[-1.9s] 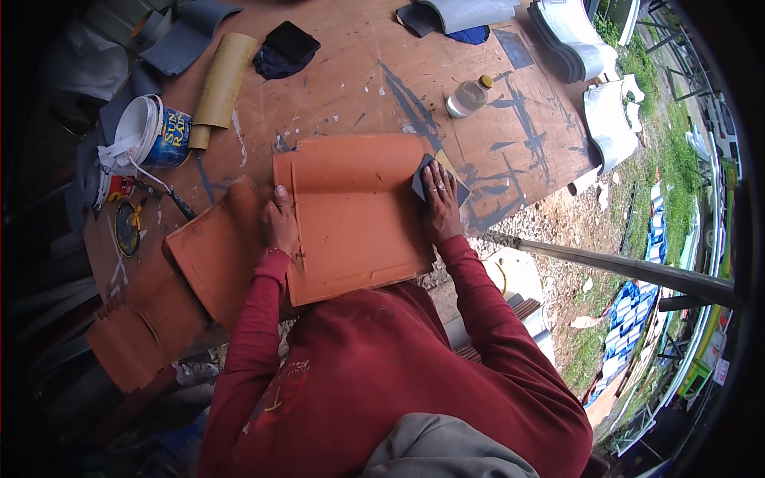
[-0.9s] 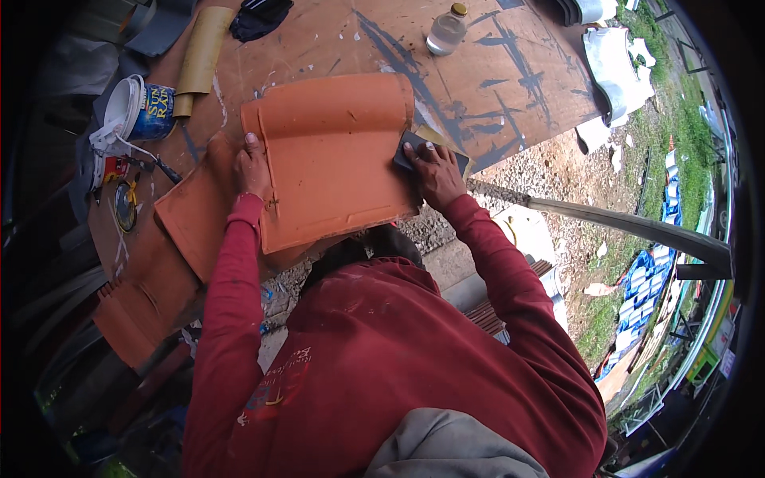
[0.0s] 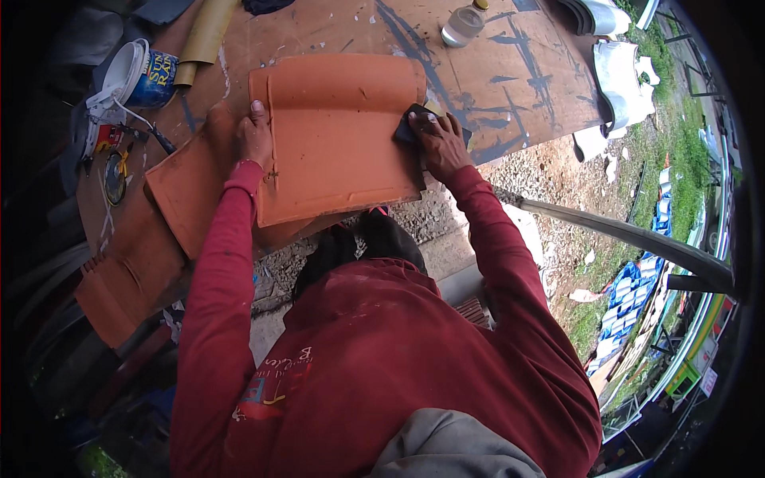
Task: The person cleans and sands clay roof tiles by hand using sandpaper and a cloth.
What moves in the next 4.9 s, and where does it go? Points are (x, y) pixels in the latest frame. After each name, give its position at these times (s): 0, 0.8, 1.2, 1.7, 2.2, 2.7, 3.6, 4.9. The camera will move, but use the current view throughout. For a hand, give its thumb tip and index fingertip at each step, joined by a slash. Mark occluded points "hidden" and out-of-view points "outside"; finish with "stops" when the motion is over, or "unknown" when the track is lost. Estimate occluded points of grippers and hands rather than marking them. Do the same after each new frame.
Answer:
folded dark sandpaper sheet: (426, 129) (417, 164) (443, 135) (419, 93) (375, 102) (505, 175) (414, 177) (429, 131)
right hand: (427, 147)/(411, 120) (438, 185)/(415, 160) (457, 164)/(440, 129) (431, 121)/(416, 92) (380, 127)/(362, 97) (507, 181)/(514, 155) (417, 207)/(405, 179) (383, 146)/(419, 124)

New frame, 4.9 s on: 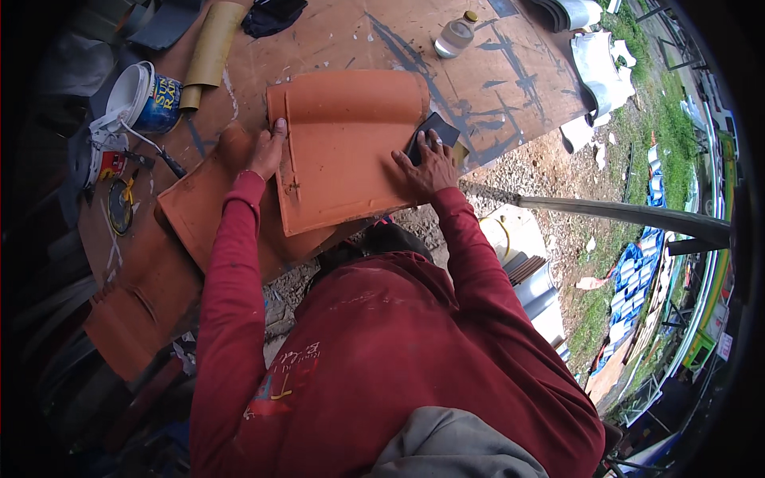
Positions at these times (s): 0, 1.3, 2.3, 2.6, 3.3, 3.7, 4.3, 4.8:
orange clay roof tile: (349, 149) (352, 148) (347, 145) (348, 142) (343, 142) (340, 136) stops
folded dark sandpaper sheet: (435, 139) (405, 140) (420, 117) (425, 114) hidden hidden hidden hidden
left hand: (283, 118)/(281, 139) (284, 120)/(277, 142) (287, 123)/(281, 136) (287, 125)/(274, 137) (300, 122)/(291, 148) stops
right hand: (395, 156)/(424, 133) (396, 148)/(418, 119) (388, 137)/(405, 113) (405, 123)/(418, 108) (285, 19)/outside (279, 18)/outside (279, 26)/outside (285, 23)/outside

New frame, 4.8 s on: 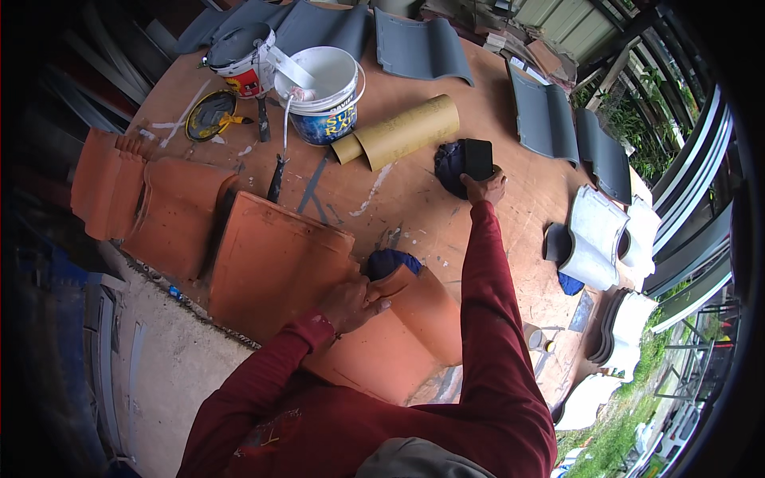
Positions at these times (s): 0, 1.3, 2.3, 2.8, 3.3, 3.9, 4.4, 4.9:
orange clay roof tile: (402, 336) (393, 335) (393, 329) stops
folded dark sandpaper sheet: hidden hidden (479, 345) (464, 360) (471, 318) (457, 338) (465, 315) (444, 331)
left hand: (389, 302)/(363, 292) (389, 299)/(363, 289) (388, 287)/(362, 269) (379, 280)/(361, 263) (380, 274)/(356, 261) stops
right hand: (464, 176)/(493, 166) (471, 188)/(500, 179) (462, 366)/(478, 346) (441, 368)/(471, 357) (471, 338)/(472, 320) (453, 334)/(470, 326) (478, 305)/(472, 316) (426, 339)/(465, 325)

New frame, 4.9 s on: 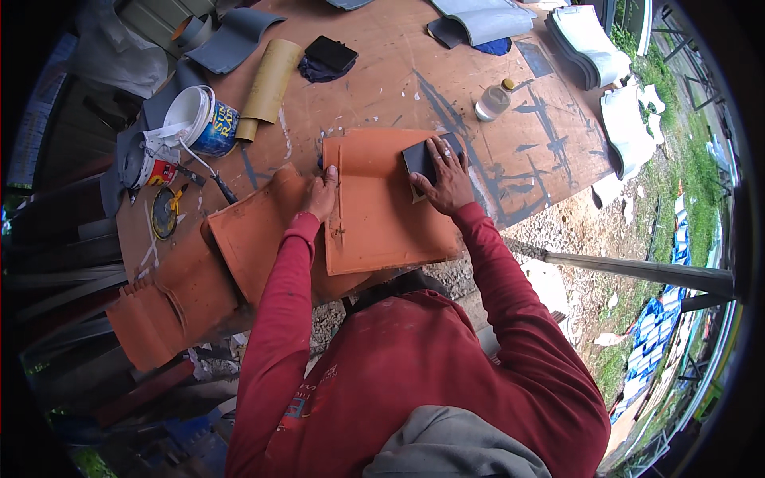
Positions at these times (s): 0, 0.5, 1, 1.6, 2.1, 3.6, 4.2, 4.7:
orange clay roof tile: (388, 201) (393, 201) (393, 211) (444, 196) (453, 183) (429, 213) (434, 213) (450, 207)
folded dark sandpaper sheet: (428, 163) (502, 207) (502, 205) (549, 128) stops
blue and orange cloth: (356, 165) (356, 165) (356, 165) (356, 165) (363, 170) (457, 164) (402, 182) (413, 192)
left hand: (334, 165)/(327, 186) (341, 168)/(338, 176) (340, 196)/(337, 203) (437, 191)/(415, 185) (359, 181)/(352, 168) (368, 153)/(392, 140) (345, 159)/(371, 145) (385, 139)/(398, 132)
right hand: (413, 177)/(433, 140) (504, 202)/(524, 193) (526, 208)/(525, 215) (450, 285)/(465, 196) (444, 260)/(444, 187) (470, 187)/(474, 154) (438, 196)/(432, 160) (482, 223)/(462, 210)

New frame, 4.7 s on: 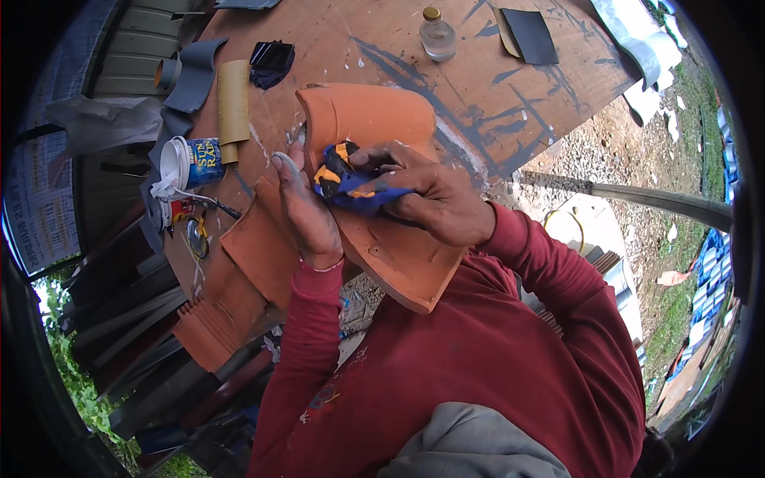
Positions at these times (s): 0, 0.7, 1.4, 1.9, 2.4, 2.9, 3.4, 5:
orange clay roof tile: (382, 191) (375, 190) (371, 183) (371, 187) (363, 188) (371, 187) (380, 187) (381, 202)
blue and orange cloth: (350, 182) (426, 257) (493, 207) (440, 228) (448, 227) (485, 211) (478, 191) (460, 171)
left hand: (269, 161)/(304, 133) (301, 154)/(295, 135) (280, 143)/(297, 142) (280, 150)/(293, 156) (275, 161)/(288, 150) (276, 164)/(287, 153) (291, 148)/(302, 159) (333, 197)/(308, 181)
right hand: (401, 211)/(364, 207) (457, 262)/(427, 254) (518, 192)/(506, 202) (452, 248)/(451, 222) (458, 244)/(449, 228) (489, 227)/(485, 208) (483, 175)/(483, 164) (463, 191)/(456, 181)

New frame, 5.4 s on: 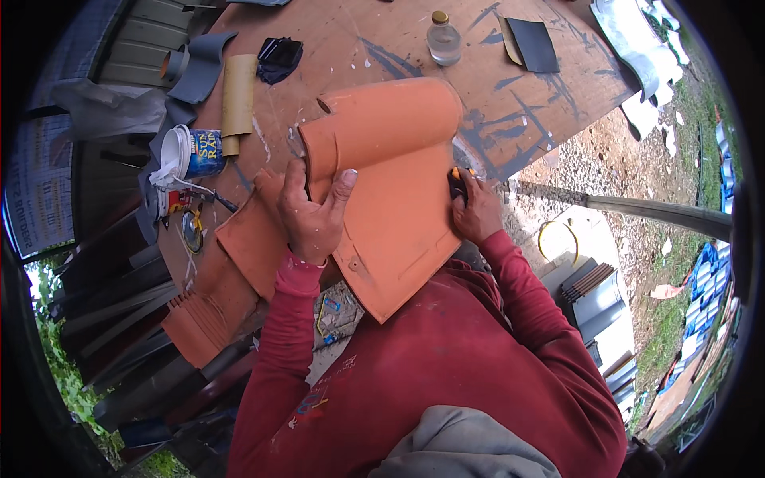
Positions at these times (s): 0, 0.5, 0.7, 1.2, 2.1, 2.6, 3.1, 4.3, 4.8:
orange clay roof tile: (388, 191) (423, 180) (462, 181) (506, 207) (456, 88) (326, 205) (319, 211) (336, 211) (336, 211)
blue and orange cloth: (458, 185) (530, 105) (492, 64) (532, 205) (633, 153) (348, 188) (329, 206) (217, 255) (237, 245)
orange clay roof tile: (222, 287) (222, 287) (222, 287) (222, 287) (222, 287) (222, 287) (222, 287) (246, 278) (239, 290)
left hand: (350, 169)/(325, 161) (380, 181)/(350, 168) (414, 182)/(397, 168) (422, 245)/(422, 237) (381, 169)/(365, 160) (242, 249)/(244, 256) (179, 286)/(183, 286) (237, 326)/(243, 331) (246, 329)/(244, 328)
right hand: (459, 198)/(462, 169) (516, 114)/(529, 75) (514, 77)/(494, 59) (502, 245)/(516, 193) (540, 179)/(595, 69) (322, 192)/(340, 186) (299, 206)/(326, 186) (200, 260)/(202, 242) (218, 251)/(231, 230)

